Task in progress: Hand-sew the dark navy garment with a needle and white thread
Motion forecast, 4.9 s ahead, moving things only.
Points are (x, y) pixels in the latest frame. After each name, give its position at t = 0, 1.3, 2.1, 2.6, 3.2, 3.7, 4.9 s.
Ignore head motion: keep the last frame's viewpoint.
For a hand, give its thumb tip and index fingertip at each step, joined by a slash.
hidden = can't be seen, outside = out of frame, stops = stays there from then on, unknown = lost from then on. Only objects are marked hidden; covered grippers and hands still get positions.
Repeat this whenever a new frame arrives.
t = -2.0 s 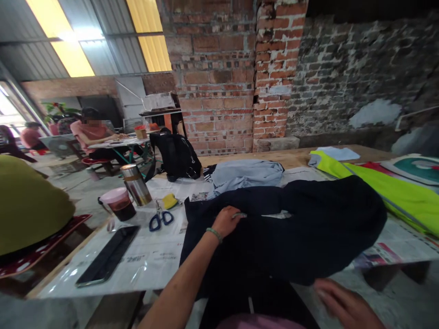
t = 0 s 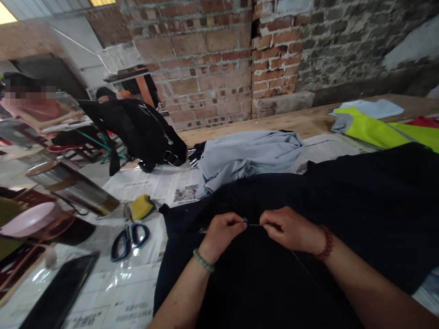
dark navy garment: (295, 239) (301, 241) (299, 242) (301, 242) (303, 243) (299, 243) (302, 253)
sewing needle with white thread: (255, 225) (260, 212) (255, 228) (255, 217) (284, 188) (318, 165) hidden
left hand: (247, 224)/(246, 228) (256, 235)/(258, 231) (254, 232)/(259, 238) (259, 229)/(258, 229) (256, 234)/(253, 233) (254, 234)/(250, 233) (250, 231)/(247, 232)
right hand: (268, 226)/(263, 232) (262, 212)/(255, 209) (257, 227)/(256, 227) (258, 212)/(259, 213) (289, 181)/(290, 181) (335, 165)/(338, 164) (416, 66)/(426, 60)

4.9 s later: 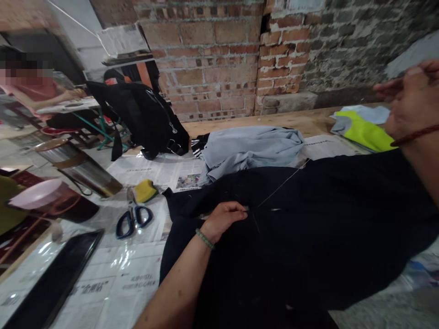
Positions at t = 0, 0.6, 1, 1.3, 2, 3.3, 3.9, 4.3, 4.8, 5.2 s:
sewing needle with white thread: hidden (251, 193) (252, 207) (251, 209) (251, 210) (249, 210) (250, 211) (252, 209) (262, 172) (267, 133)
right hand: (412, 72)/(421, 67) (258, 193)/(249, 196) (258, 203)/(252, 206) (257, 206)/(251, 210) (256, 209)/(251, 212) (252, 222)/(251, 212) (253, 212)/(252, 213) (259, 215)/(254, 217) (259, 162)/(255, 158) (264, 142)/(259, 136)

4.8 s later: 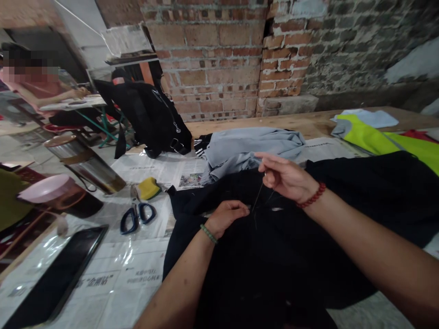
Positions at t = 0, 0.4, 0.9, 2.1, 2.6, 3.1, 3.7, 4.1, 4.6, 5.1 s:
sewing needle with white thread: (265, 171) (271, 133) (267, 131) (301, 117) (252, 209) (251, 220) (251, 220) (250, 199) (251, 202) (256, 198)
right hand: (263, 161)/(258, 157) (267, 142)/(263, 136) (268, 133)/(263, 134) (305, 123)/(298, 118) (257, 211)/(253, 218) (255, 225)/(254, 235) (256, 221)/(253, 220) (255, 190)/(250, 187) (254, 205)/(252, 205) (257, 193)/(260, 196)

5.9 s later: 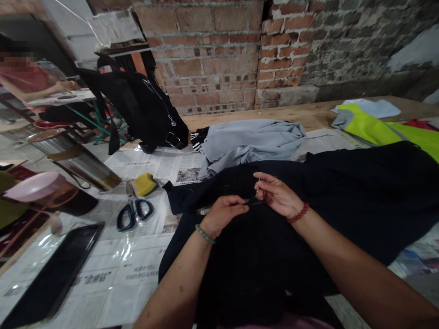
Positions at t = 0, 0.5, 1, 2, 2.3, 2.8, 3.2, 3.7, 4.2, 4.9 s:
sewing needle with white thread: (259, 182) (268, 186) (298, 172) (298, 73) (311, 52) (318, 39) (271, 159) (253, 205) (254, 207) (267, 195)
right hand: (258, 183)/(255, 176) (270, 184)/(269, 183) (302, 171)/(299, 170) (297, 71)/(298, 70) (309, 53)/(312, 47) (319, 39)/(320, 34) (277, 156)/(270, 160) (258, 207)/(254, 206) (261, 210)/(257, 207) (275, 204)/(274, 212)

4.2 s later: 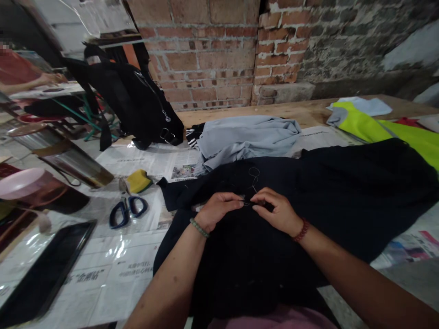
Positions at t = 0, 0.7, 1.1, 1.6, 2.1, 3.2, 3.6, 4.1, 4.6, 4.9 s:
sewing needle with white thread: (249, 203) (262, 191) (279, 163) (330, 44) (325, 43) (242, 201) (240, 198) (238, 192) (238, 202) (240, 201)
left hand: (246, 204)/(246, 202) (246, 203)/(245, 202) (242, 207)/(245, 201) (237, 205)/(238, 203) (236, 206)/(236, 204) (241, 205)/(242, 207) (241, 201)/(240, 204) stops
right hand: (256, 206)/(252, 203) (269, 200)/(268, 208) (278, 173)/(276, 168) (327, 49)/(334, 40) (322, 49)/(324, 40) (245, 200)/(241, 205) (245, 197)/(240, 200) (248, 192)/(237, 192) (241, 205)/(237, 204) (243, 205)/(240, 204)

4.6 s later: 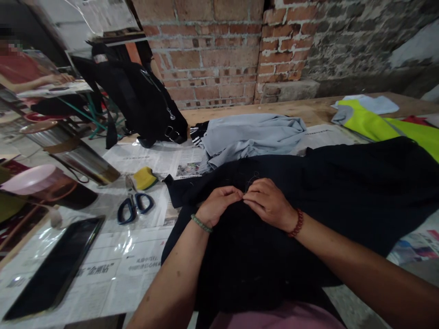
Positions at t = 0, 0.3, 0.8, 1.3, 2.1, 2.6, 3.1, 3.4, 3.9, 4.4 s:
sewing needle with white thread: (244, 198) (245, 197) (248, 195) (247, 194) (264, 142) (275, 113) (279, 116) (297, 74) (337, 17) (314, 143)
left hand: (244, 196)/(243, 198) (246, 197)/(245, 199) (249, 199)/(247, 201) (245, 196)/(245, 200) (249, 199)/(246, 202) (248, 199)/(245, 203) (248, 199)/(245, 203) (248, 200)/(245, 203) (247, 198)/(244, 202) (238, 207)/(238, 205)
right hand: (247, 201)/(243, 200) (249, 201)/(246, 201) (254, 205)/(248, 206) (253, 208)/(247, 210) (265, 145)/(267, 143) (276, 120)/(279, 118) (280, 118)/(281, 117) (294, 84)/(295, 86) (323, 37)/(328, 30) (309, 154)/(310, 153)

